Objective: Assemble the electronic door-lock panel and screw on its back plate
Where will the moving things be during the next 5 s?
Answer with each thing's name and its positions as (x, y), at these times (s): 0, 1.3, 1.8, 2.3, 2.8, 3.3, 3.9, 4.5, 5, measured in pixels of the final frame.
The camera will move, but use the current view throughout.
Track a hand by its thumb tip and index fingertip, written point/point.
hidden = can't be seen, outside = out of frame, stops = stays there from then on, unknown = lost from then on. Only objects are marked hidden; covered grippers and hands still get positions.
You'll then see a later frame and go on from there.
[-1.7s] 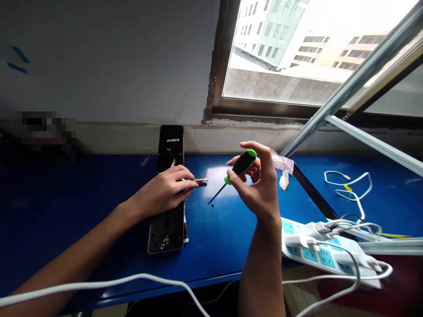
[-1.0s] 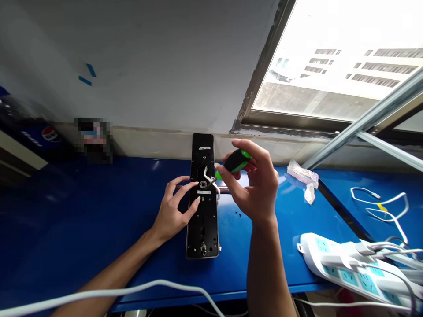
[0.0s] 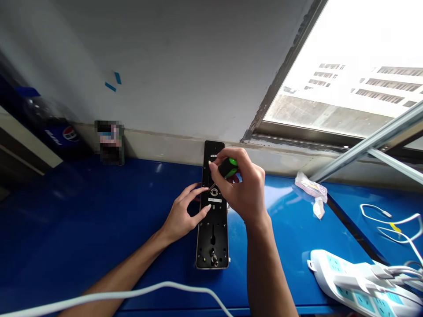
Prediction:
right hand: (213, 166)/(216, 161) (217, 169)/(208, 159) (209, 169)/(199, 162) (215, 169)/(207, 159) (217, 171)/(208, 154) (221, 171)/(211, 154) (222, 171)/(214, 156) stops

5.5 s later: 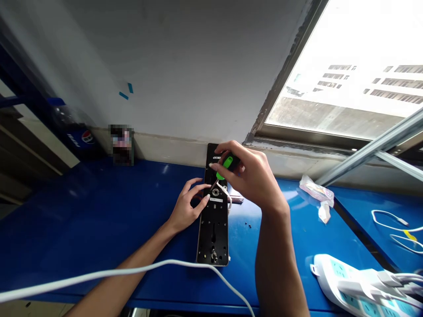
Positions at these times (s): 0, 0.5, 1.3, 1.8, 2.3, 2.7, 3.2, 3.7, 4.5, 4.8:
green and black screwdriver: (226, 167) (232, 165) (274, 188) (300, 199) (300, 199) (295, 197) (298, 197) (300, 198) (281, 187) (253, 183)
left hand: (208, 196)/(210, 188) (209, 196)/(210, 194) (245, 212)/(244, 214) (243, 215)/(241, 223) (242, 214)/(238, 222) (238, 215)/(237, 224) (243, 216)/(241, 223) (242, 216)/(239, 223) (230, 209)/(235, 200) (221, 213)/(225, 203)
right hand: (220, 168)/(214, 156) (233, 169)/(220, 154) (269, 190)/(260, 174) (297, 200)/(288, 185) (296, 200)/(288, 186) (291, 199)/(282, 184) (294, 200)/(286, 185) (296, 201)/(287, 185) (274, 192)/(270, 173) (249, 187)/(245, 177)

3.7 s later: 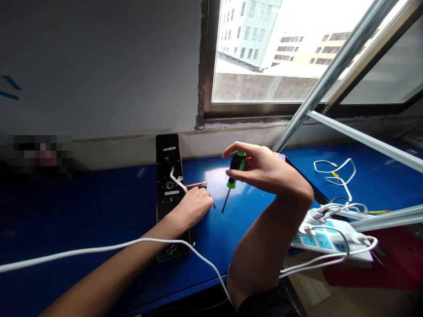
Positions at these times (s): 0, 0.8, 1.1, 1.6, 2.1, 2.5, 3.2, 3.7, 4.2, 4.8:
green and black screwdriver: (235, 171) (205, 166) (177, 170) (170, 173) (164, 185) (164, 182) (175, 175) (175, 174) (173, 179) (171, 174)
left hand: (205, 201)/(204, 208) (181, 200)/(184, 190) (177, 206)/(179, 195) stops
right hand: (231, 175)/(223, 162) (198, 173)/(194, 155) (173, 175)/(168, 166) (152, 181)/(164, 177) (146, 191)/(147, 192) (150, 190)/(146, 184) (167, 172)/(163, 175) (153, 175)/(164, 177) (169, 178)/(154, 175) (161, 171)/(155, 171)

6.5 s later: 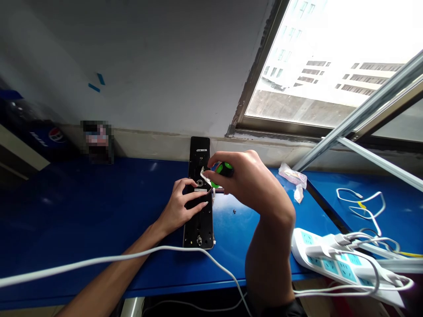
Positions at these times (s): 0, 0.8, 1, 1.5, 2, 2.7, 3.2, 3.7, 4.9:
right hand: (207, 174)/(209, 175) (218, 175)/(213, 174) (218, 172)/(215, 170) (219, 176)/(207, 168) (214, 177)/(202, 174) (211, 171)/(211, 171) (215, 176)/(207, 162) (213, 170)/(212, 168) (216, 177)/(203, 165)

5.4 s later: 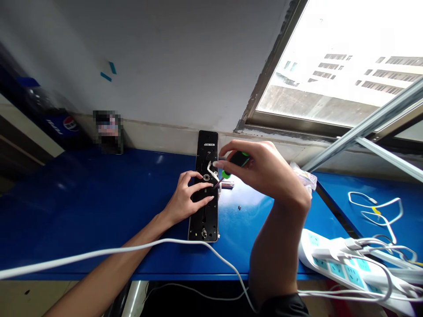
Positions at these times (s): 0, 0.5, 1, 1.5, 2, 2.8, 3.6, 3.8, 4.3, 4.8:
green and black screwdriver: (234, 164) (233, 167) (233, 166) (235, 165) (235, 160) (278, 175) (287, 177) (279, 177) (228, 177) (221, 177)
left hand: (210, 196)/(213, 186) (210, 196)/(213, 186) (211, 196)/(213, 186) (210, 196)/(212, 185) (212, 193)/(214, 185) (235, 201)/(236, 208) (237, 201)/(244, 204) (230, 195)/(241, 193) (193, 192)/(205, 191) (184, 204)/(198, 200)
right hand: (221, 163)/(220, 161) (225, 167)/(213, 160) (222, 168)/(216, 159) (227, 166)/(217, 154) (236, 167)/(221, 152) (275, 179)/(268, 163) (283, 181)/(278, 165) (275, 181)/(268, 162) (227, 181)/(212, 160) (213, 166)/(220, 143)

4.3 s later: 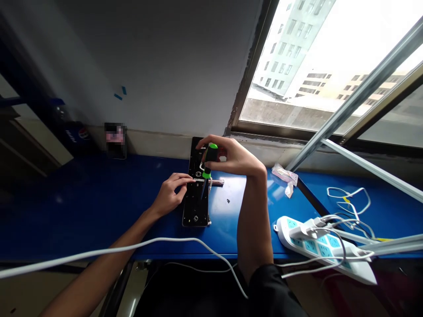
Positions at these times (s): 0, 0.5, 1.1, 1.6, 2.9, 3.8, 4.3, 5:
green and black screwdriver: (209, 163) (205, 164) (186, 169) (189, 171) (190, 171) (193, 173) stops
left hand: (186, 184)/(196, 183) (179, 194)/(191, 191) (184, 198)/(191, 193) (188, 200)/(192, 194) stops
right hand: (209, 165)/(198, 151) (198, 155)/(204, 141) (177, 170)/(178, 151) (174, 169)/(181, 156) (179, 172)/(183, 170) (176, 167)/(178, 160) (184, 174)/(175, 165) (193, 176)/(181, 158)

